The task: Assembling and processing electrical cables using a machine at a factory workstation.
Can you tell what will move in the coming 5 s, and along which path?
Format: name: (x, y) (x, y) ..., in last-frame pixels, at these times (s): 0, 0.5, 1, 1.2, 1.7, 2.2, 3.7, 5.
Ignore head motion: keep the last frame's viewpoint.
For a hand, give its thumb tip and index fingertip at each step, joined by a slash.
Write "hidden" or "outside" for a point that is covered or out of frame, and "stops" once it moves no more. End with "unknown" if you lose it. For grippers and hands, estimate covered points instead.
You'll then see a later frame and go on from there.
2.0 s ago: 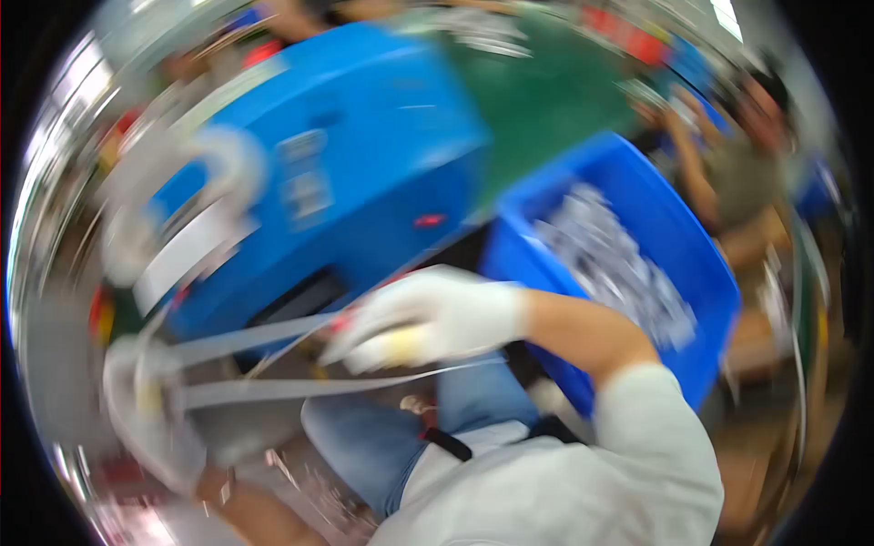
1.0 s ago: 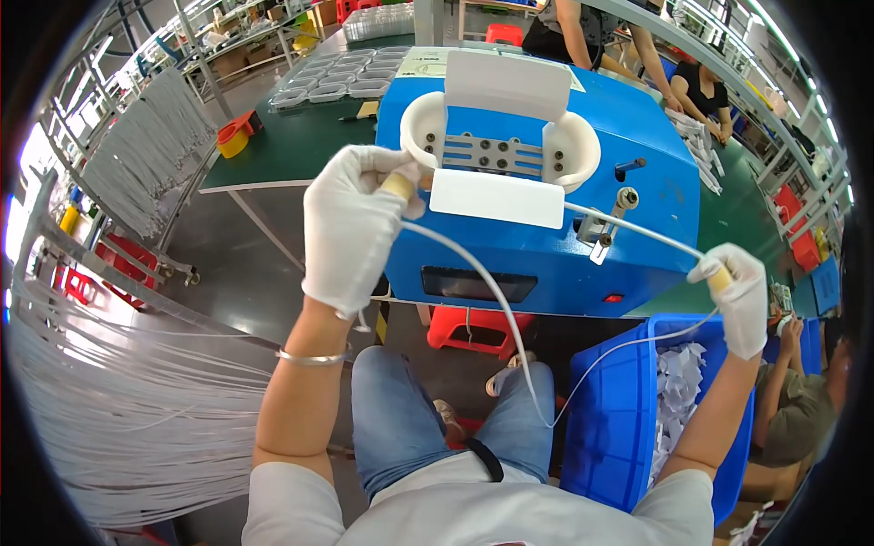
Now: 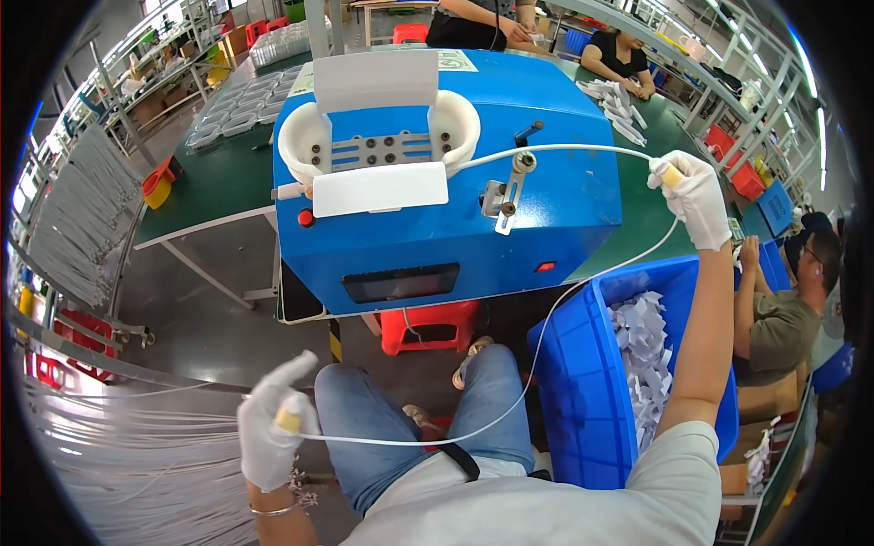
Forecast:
white cable: (587, 280) (580, 161) (548, 152) (506, 144) (447, 162) (445, 110) (389, 115) (378, 130)
left hand: (308, 394)/(303, 361) (425, 433)/(427, 412) (459, 437)/(462, 413) (482, 444)/(493, 415) (452, 401)/(463, 356) (379, 38)/(426, 33) (351, 117)/(351, 79) (295, 193)/(294, 163)
right hand: (659, 158)/(653, 170) (640, 183)/(642, 202) (643, 189)/(642, 209) (617, 182)/(615, 210) (565, 161)/(558, 172) (431, 31)/(420, 21) (387, 87)/(381, 79) (410, 122)/(399, 96)

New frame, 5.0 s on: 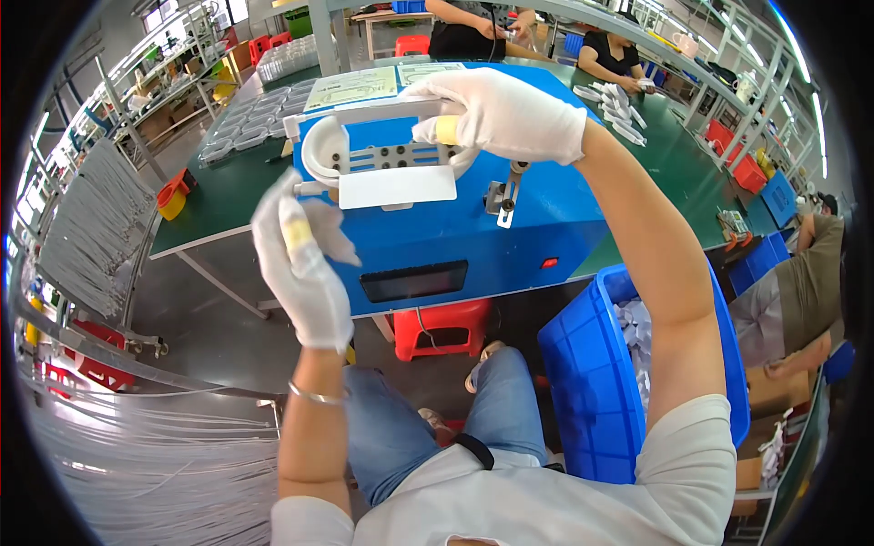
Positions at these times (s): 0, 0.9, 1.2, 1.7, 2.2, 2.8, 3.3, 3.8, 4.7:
white cable: (389, 143) (631, 196) stops
white cardboard sleeve: (393, 157) (625, 184) stops
white cardboard sleeve: hidden hidden hidden (618, 306) (391, 149) stops
white cable: hidden hidden hidden hidden hidden hidden hidden (155, 305) (547, 263)
left hand: (319, 199)/(316, 173) (415, 346)/(371, 276) (439, 323)/(412, 275) (567, 260)/(575, 203) (311, 130)/(310, 107) (384, 201)/(404, 205) (93, 376)/(84, 389) (494, 346)/(501, 345) (234, 374)/(257, 394)
right hand: (418, 135)/(407, 112) (659, 266)/(658, 261) (657, 316)/(656, 313) (613, 231)/(587, 207) (473, 127)/(461, 108) (421, 94)/(421, 98) (530, 231)/(511, 232) (250, 373)/(227, 321) (605, 286)/(593, 264)

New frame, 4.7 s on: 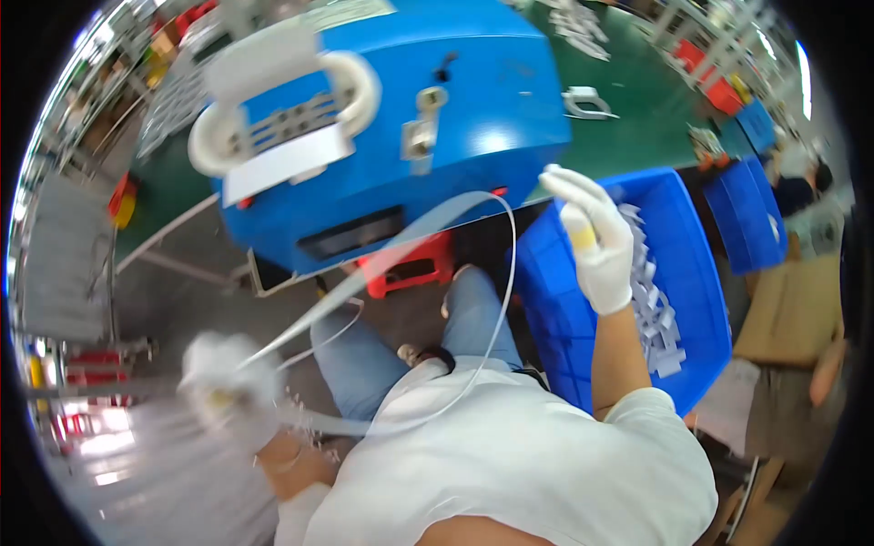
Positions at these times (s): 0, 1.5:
white cable: (492, 199) (486, 269)
left hand: (193, 373)/(218, 384) (192, 240)/(162, 209)
right hand: (561, 222)/(547, 195) (575, 56)/(567, 61)

